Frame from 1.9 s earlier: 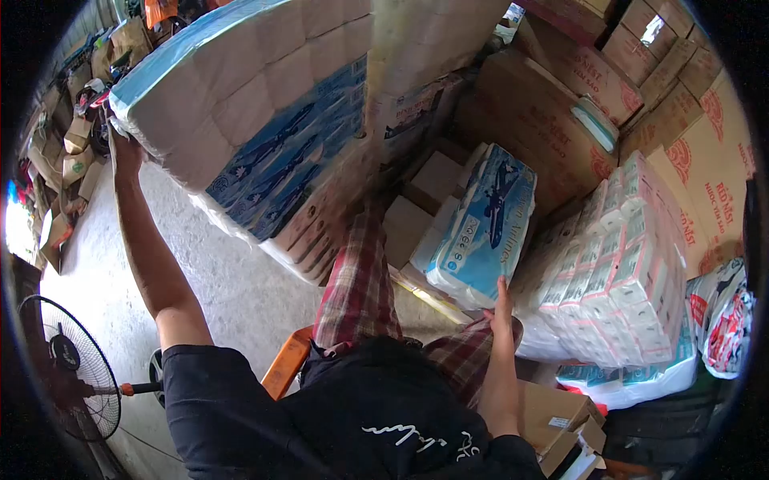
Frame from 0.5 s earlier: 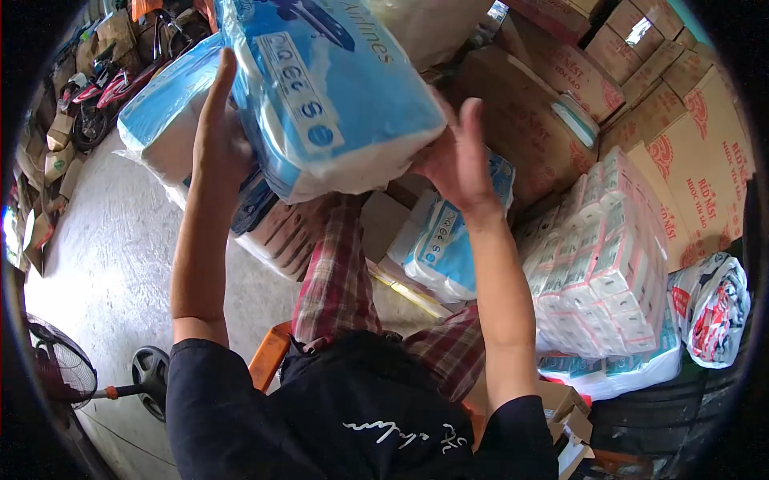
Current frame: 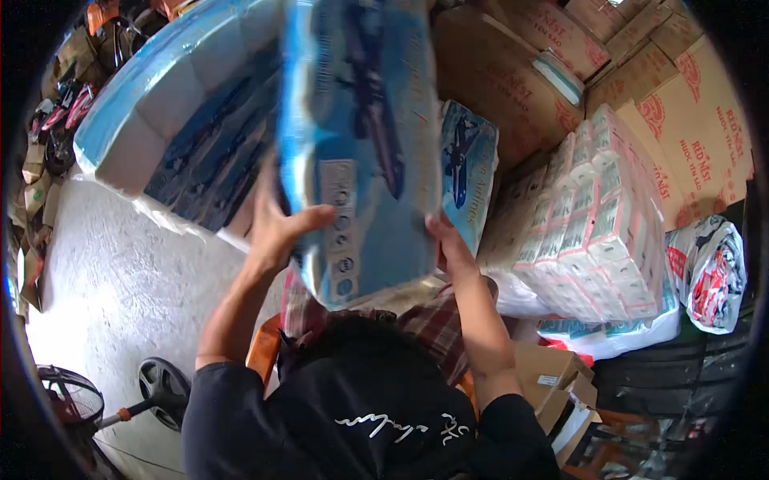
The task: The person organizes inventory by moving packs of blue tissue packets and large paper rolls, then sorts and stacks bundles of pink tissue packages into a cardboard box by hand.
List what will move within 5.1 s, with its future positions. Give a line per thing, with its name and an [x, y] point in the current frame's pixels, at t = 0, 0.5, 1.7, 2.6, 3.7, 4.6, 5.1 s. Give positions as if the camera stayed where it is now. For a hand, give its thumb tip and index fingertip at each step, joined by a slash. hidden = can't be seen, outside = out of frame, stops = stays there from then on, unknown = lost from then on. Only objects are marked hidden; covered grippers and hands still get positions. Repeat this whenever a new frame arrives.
blue Vietyen Airlines toilet paper pack: [361, 144] [474, 184] [461, 174] [428, 154] stops
blue Vietyen Airlines toilet paper pack: [168, 102] [168, 102] [168, 102] [189, 91] [283, 121] [489, 173] [479, 169]
left hand: [333, 208]/[295, 148] [456, 188]/[445, 166] [184, 175]/[188, 145] [92, 179]/[78, 159] [211, 207]/[226, 186] [474, 159]/[458, 150] [411, 196]/[403, 176]
right hand: [433, 216]/[416, 194] [498, 231]/[499, 220] [495, 221]/[483, 215] [496, 222]/[487, 216] [368, 221]/[361, 157] [523, 240]/[515, 226] [524, 226]/[516, 219]

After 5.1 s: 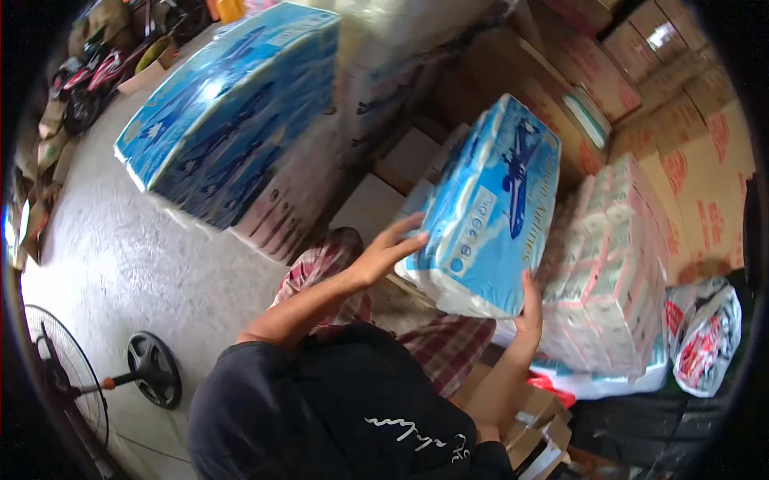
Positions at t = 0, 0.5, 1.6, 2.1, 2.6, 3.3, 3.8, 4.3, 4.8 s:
blue Vietyen Airlines toilet paper pack: [493, 210] [458, 188] stops
blue Vietyen Airlines toilet paper pack: [216, 96] [224, 95] [286, 124] [329, 164] [517, 203] [527, 209] stops
blue Vietyen Airlines toilet paper pack: [238, 156] [238, 156] [238, 156] [238, 156] [238, 156] [238, 156] [238, 156] [239, 123] [252, 125]
left hand: [420, 235]/[416, 209] [114, 128]/[117, 126] [237, 159]/[256, 150] [270, 243]/[293, 219] [500, 228]/[505, 207] [490, 232]/[478, 188] [247, 98]/[225, 80] [167, 149]/[156, 159] [188, 177]/[201, 180]
right hand: [527, 273]/[521, 262] [529, 274]/[518, 263] [534, 278]/[520, 265] [536, 296]/[537, 257] [556, 299]/[558, 272] [577, 267]/[574, 248] [581, 241]/[578, 226] [580, 230]/[562, 222] [584, 236]/[568, 222]

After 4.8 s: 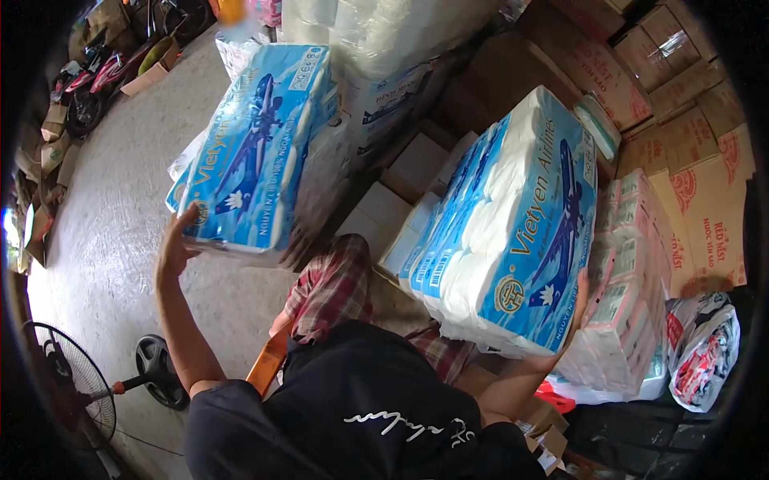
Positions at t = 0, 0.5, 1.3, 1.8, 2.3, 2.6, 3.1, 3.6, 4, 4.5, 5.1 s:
blue Vietyen Airlines toilet paper pack: [255, 144] [293, 155] [410, 216] [568, 239] [558, 227] [566, 224] stops
blue Vietyen Airlines toilet paper pack: [179, 194] [179, 194] [179, 194] [179, 194] [179, 194] [254, 152] [263, 171] [287, 181] [305, 193] [443, 204] [664, 375]
left hand: [192, 205]/[206, 204] [271, 205]/[281, 198] [332, 263]/[370, 237] [582, 256]/[577, 245] [381, 182]/[368, 162] [203, 165]/[180, 164] [217, 212]/[225, 215] [259, 235]/[263, 225] [243, 261]/[255, 254] [225, 272]/[281, 223] [673, 339]/[648, 295]
right hand: [587, 272]/[573, 255] [589, 274]/[571, 253] [617, 295]/[621, 266] [643, 300]/[623, 259] [624, 298]/[601, 269] [613, 290]/[589, 269] [584, 262]/[555, 247] [602, 277]/[576, 261] [619, 298]/[602, 275] [639, 357]/[652, 312] [640, 422]/[677, 331]

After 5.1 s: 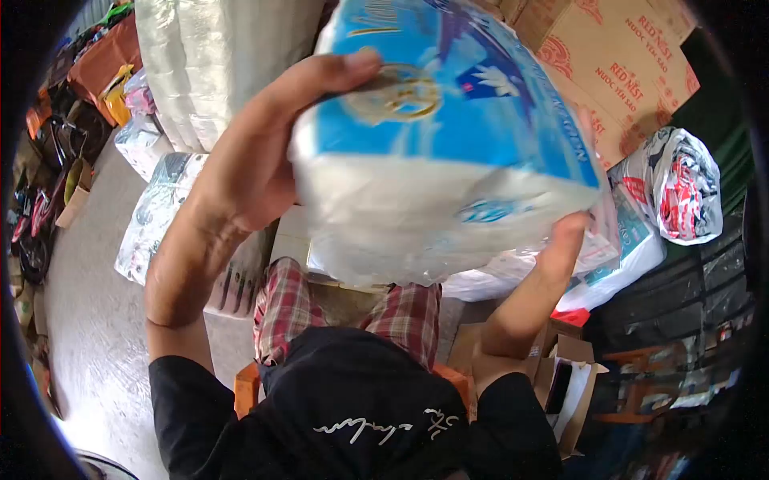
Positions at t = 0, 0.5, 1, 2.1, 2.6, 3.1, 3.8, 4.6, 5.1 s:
blue Vietyen Airlines toilet paper pack: [300, 193] [300, 193] [300, 193] [300, 193] [300, 193] [300, 193] [313, 178] hidden hidden
blue Vietyen Airlines toilet paper pack: [317, 174] [317, 174] [317, 174] [317, 174] [317, 174] [317, 174] [332, 168] [320, 181] [321, 184]
blue Vietyen Airlines toilet paper pack: [305, 174] [305, 174] [305, 174] [305, 174] [305, 174] [305, 174] [331, 156] [372, 220] [369, 233]
blue Vietyen Airlines toilet paper pack: [415, 252] [415, 252] [415, 252] [415, 252] [415, 252] [415, 252] [338, 132] [391, 186] [382, 201]
blue Vietyen Airlines toilet paper pack: [439, 108] [437, 104] [351, 81] [413, 93] [413, 93] [413, 93] [426, 91] [428, 98] [411, 101]
left hand: [356, 65]/[394, 87] [372, 175]/[339, 90] [356, 234]/[315, 113] [343, 103]/[344, 93] [338, 206]/[326, 152] [356, 282]/[316, 232] [352, 268]/[326, 218] [333, 245]/[320, 203] [334, 252]/[321, 221]
right hand: [569, 227]/[567, 133] [593, 235]/[571, 176] unknown

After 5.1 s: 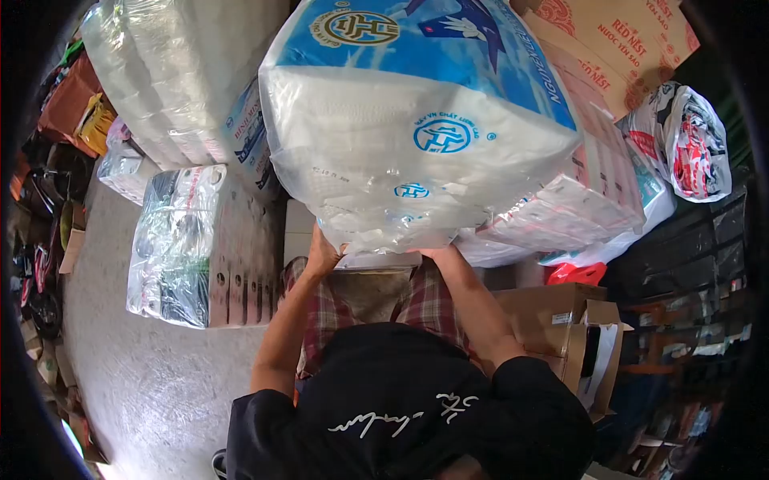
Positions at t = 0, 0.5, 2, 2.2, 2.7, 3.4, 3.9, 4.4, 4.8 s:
blue Vietyen Airlines toilet paper pack: [390, 226] [407, 223] [320, 172] stops
blue Vietyen Airlines toilet paper pack: [402, 192] [431, 188] [399, 92] stops
blue Vietyen Airlines toilet paper pack: [421, 78] [456, 85] [437, 50] [392, 42] [339, 38] [228, 139] [293, 165] [298, 163] [301, 166]
left hand: [352, 247]/[333, 216] [332, 234]/[322, 214] [285, 57]/[335, 60] [217, 103]/[265, 79] [292, 176]/[261, 69] [251, 178]/[202, 173] [312, 214]/[273, 202] [321, 215]/[283, 206] [318, 221]/[282, 210]
right hand: [424, 205]/[400, 207] [448, 207]/[425, 201] [495, 149]/[573, 72] [417, 158]/[549, 30] [330, 171]/[409, 45] [432, 130]/[463, 56] [440, 131]/[445, 88] [440, 129]/[441, 90] [449, 134]/[453, 106]

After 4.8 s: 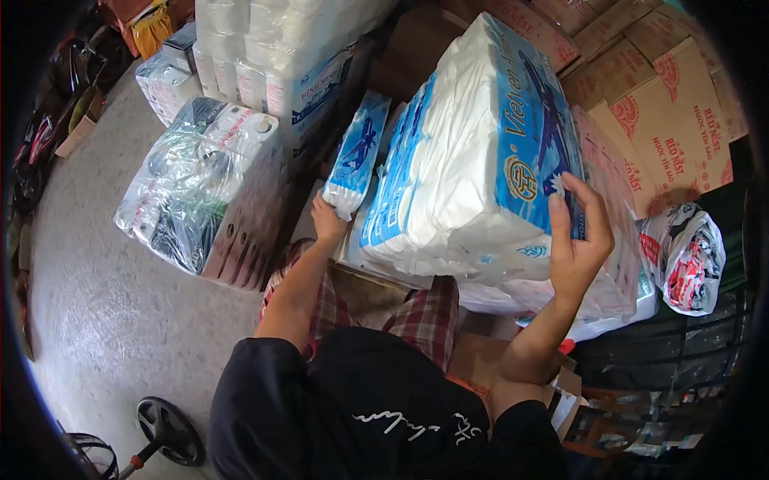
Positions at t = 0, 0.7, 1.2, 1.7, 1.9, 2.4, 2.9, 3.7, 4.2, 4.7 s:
blue Vietyen Airlines toilet paper pack: [519, 138] [518, 147] [490, 130] [380, 104] [355, 108] [359, 127] [363, 121] stops
blue Vietyen Airlines toilet paper pack: [357, 154] [344, 214] stops
left hand: [350, 212]/[320, 188] [394, 171]/[404, 161] [412, 114]/[426, 134] [276, 164]/[302, 154] [251, 162]/[270, 153] [304, 147]/[315, 149] [282, 232]/[323, 158] outside/[583, 454] outside unknown
right hand: [562, 200]/[571, 180] [535, 261]/[552, 231] [501, 249]/[557, 200] [503, 217]/[528, 183] [502, 218]/[524, 189] [501, 215]/[520, 187] [503, 212]/[520, 187] [512, 260]/[541, 229] [493, 268]/[527, 231] [536, 240]/[523, 221]

